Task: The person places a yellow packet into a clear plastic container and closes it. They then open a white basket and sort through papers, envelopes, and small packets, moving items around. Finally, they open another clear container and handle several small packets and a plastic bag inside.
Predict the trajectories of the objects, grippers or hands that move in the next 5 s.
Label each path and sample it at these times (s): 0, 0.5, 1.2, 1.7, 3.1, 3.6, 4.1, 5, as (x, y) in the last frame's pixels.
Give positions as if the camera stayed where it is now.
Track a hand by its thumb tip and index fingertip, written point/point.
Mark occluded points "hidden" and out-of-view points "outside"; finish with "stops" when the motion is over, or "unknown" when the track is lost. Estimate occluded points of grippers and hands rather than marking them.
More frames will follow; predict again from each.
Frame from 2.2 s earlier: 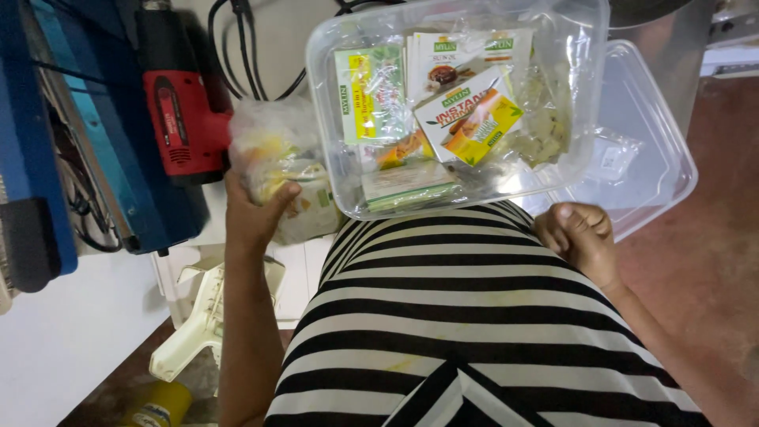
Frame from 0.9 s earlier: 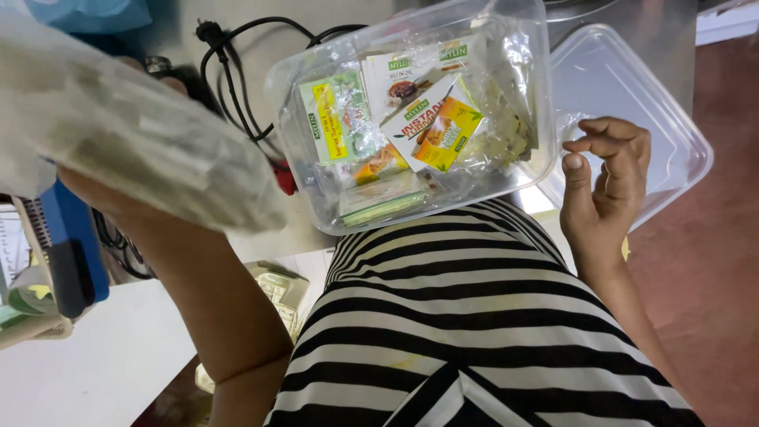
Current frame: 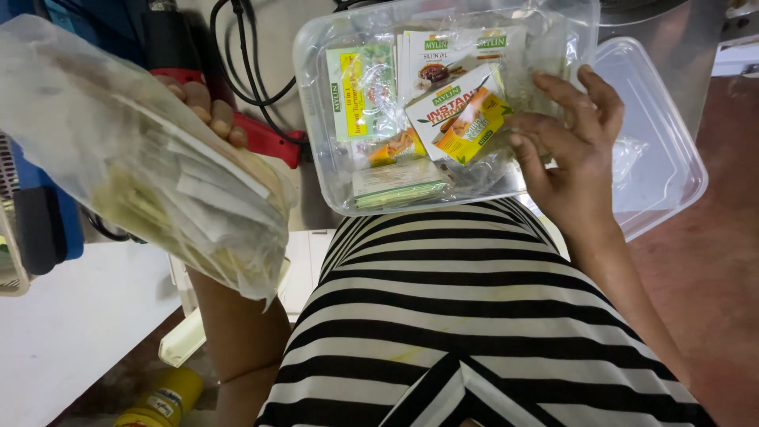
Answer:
clear plastic bag of labels: (148, 160) (166, 149) (161, 142) (352, 94) (371, 99) (385, 127) (376, 128) (390, 149)
stack of white and yellow printed labels: hidden hidden hidden (390, 119) (438, 110) (434, 121) (449, 123) (442, 138)
left hand: (140, 137)/(158, 81) (164, 106)/(187, 60) (144, 109)/(174, 73) (282, 78)/(274, 38) (241, 150)/(239, 161) (320, 168)/(327, 162) (322, 165)/(323, 168) (361, 170)/(357, 140)
right hand: (511, 130)/(508, 116) (490, 139)/(504, 93) (485, 120)/(489, 102) (437, 145)/(440, 88) (511, 53)/(488, 52) (506, 52)/(487, 64) (548, 51)/(531, 73) (538, 99)/(517, 109)

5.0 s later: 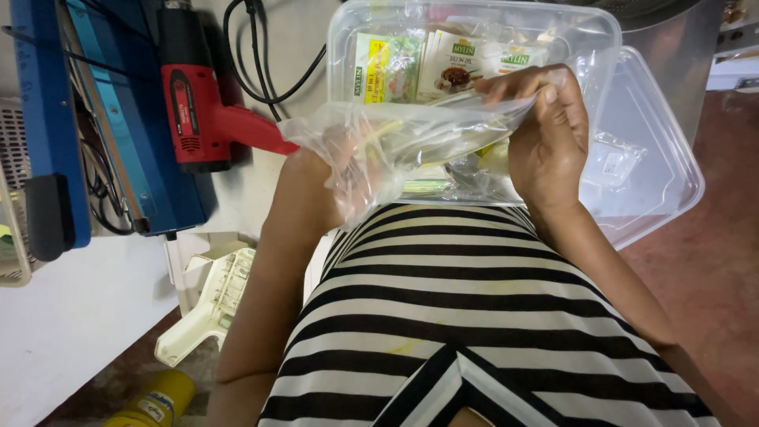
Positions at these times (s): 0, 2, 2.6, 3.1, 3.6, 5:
clear plastic bag of labels: (397, 142) (408, 145) (408, 139) (415, 132) (419, 140) (404, 138)
left hand: (367, 165)/(364, 135) (389, 183)/(383, 149) (361, 148)/(356, 105) (364, 113)/(371, 140) (357, 144)/(373, 132) (286, 151)/(365, 123)
right hand: (542, 93)/(522, 103) (471, 119)/(502, 69) (475, 118)/(507, 68) (491, 151)/(524, 67) (500, 127)/(512, 73) (484, 109)/(494, 79)

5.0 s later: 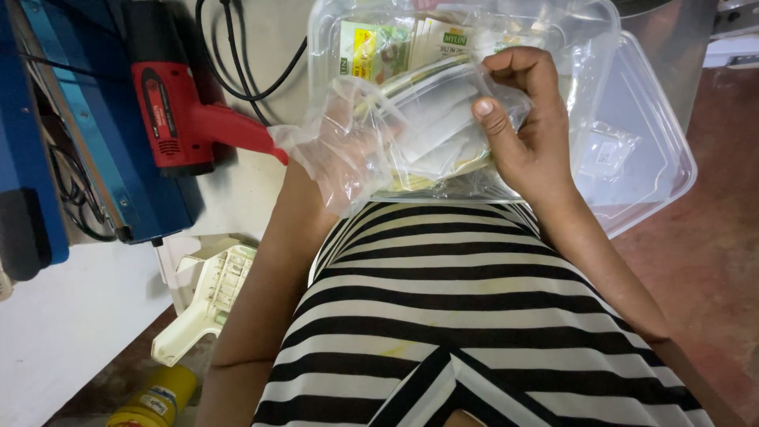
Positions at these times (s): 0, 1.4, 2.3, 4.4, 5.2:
clear plastic bag of labels: (397, 130) (397, 131) (388, 135) (387, 124) (388, 116)
stack of white and yellow printed labels: (436, 119) (444, 116) (434, 116) (433, 111) (431, 99)
left hand: (273, 146)/(355, 114) (304, 128)/(357, 104) (267, 141)/(358, 97) (267, 134)/(365, 88) (336, 78)/(327, 95)
right hand: (483, 100)/(492, 65) (511, 85)/(505, 54) (469, 98)/(496, 61) (469, 93)/(489, 54) (472, 87)/(489, 45)

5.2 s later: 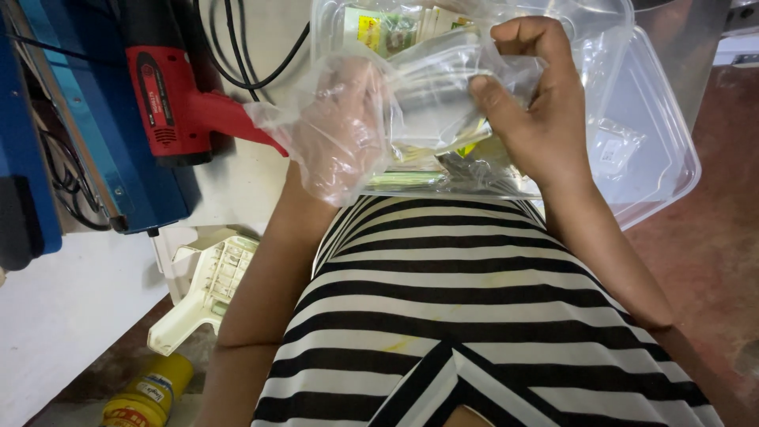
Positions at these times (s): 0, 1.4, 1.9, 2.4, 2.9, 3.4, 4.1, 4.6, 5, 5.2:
clear plastic bag of labels: (391, 109) (400, 114) (398, 114) (402, 126) (408, 132) (409, 129) (416, 138) (404, 113) (396, 103) (392, 97)
stack of white and yellow printed labels: (436, 93) (442, 101) (443, 105) (445, 113) (457, 122) (456, 120) (456, 129) (452, 109) (447, 97) (442, 79)
left hand: (338, 67)/(329, 85) (270, 115)/(356, 88) (327, 104)/(344, 98) (280, 124)/(381, 71) (285, 141)/(359, 116) (400, 112)/(394, 98) (419, 174)/(388, 90) (368, 130)/(378, 71) (388, 109)/(388, 99) (353, 111)/(362, 84)
right hand: (480, 81)/(499, 37) (493, 87)/(516, 37) (493, 87)/(516, 40) (496, 104)/(519, 50) (484, 149)/(530, 63) (492, 145)/(541, 60) (491, 157)/(530, 79) (476, 141)/(550, 39) (472, 115)/(537, 36) (466, 85)/(516, 45)

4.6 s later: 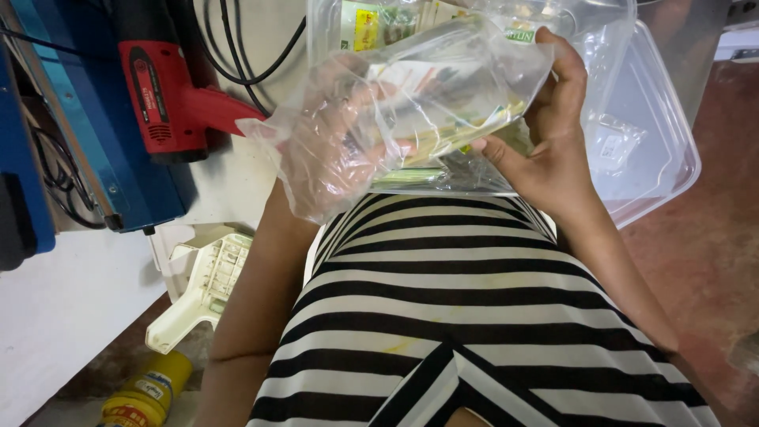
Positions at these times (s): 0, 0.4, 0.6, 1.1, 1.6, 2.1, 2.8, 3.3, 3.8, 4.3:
clear plastic bag of labels: (401, 113) (393, 102) (388, 96) (390, 101) (385, 96) (384, 92) (348, 78) (312, 86) stops
stack of white and yellow printed labels: (448, 109) (444, 97) (438, 79) (434, 92) (426, 89) (368, 99) (212, 146) (268, 107) (489, 129) (440, 100)
stack of yellow and grey cards: hidden hidden hidden hidden hidden hidden hidden hidden (502, 162) (477, 146)
left hand: (364, 131)/(374, 71) (384, 109)/(384, 99) (349, 111)/(358, 84) (243, 119)/(353, 62) (401, 100)/(371, 67) (340, 105)/(339, 107) (185, 168)/(174, 146) (228, 137)/(201, 116) (478, 220)/(475, 135) (387, 125)/(408, 83)
right hand: (473, 141)/(546, 39) (468, 115)/(534, 36) (462, 85)/(513, 44) (485, 87)/(499, 61) (490, 73)/(503, 93) (535, 44)/(535, 62) outside/(511, 32) (491, 156)/(452, 79) (546, 120)/(492, 48) (528, 121)/(489, 69)

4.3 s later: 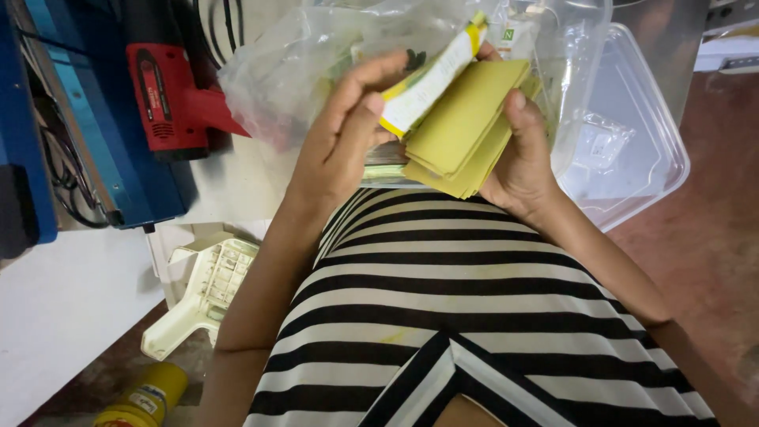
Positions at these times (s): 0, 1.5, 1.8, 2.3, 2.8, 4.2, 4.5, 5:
stack of white and yellow printed labels: (432, 81) (416, 73) (415, 74) (417, 74) (417, 74) (403, 75) stops
stack of yellow and grey cards: (468, 128) (470, 132) (469, 132) (471, 137) (471, 141) (469, 155) stops
left hand: (381, 106)/(401, 66) (439, 157)/(395, 51) (433, 155)/(402, 56) (434, 160)/(403, 53) (388, 105)/(407, 82) (362, 107)/(366, 36) stops
right hand: (516, 98)/(479, 55) (498, 92)/(474, 66) (496, 94)/(475, 68) (496, 108)/(479, 71) (504, 113)/(478, 61) (511, 136)/(486, 97) (511, 132)/(484, 94) (509, 130)/(483, 94)

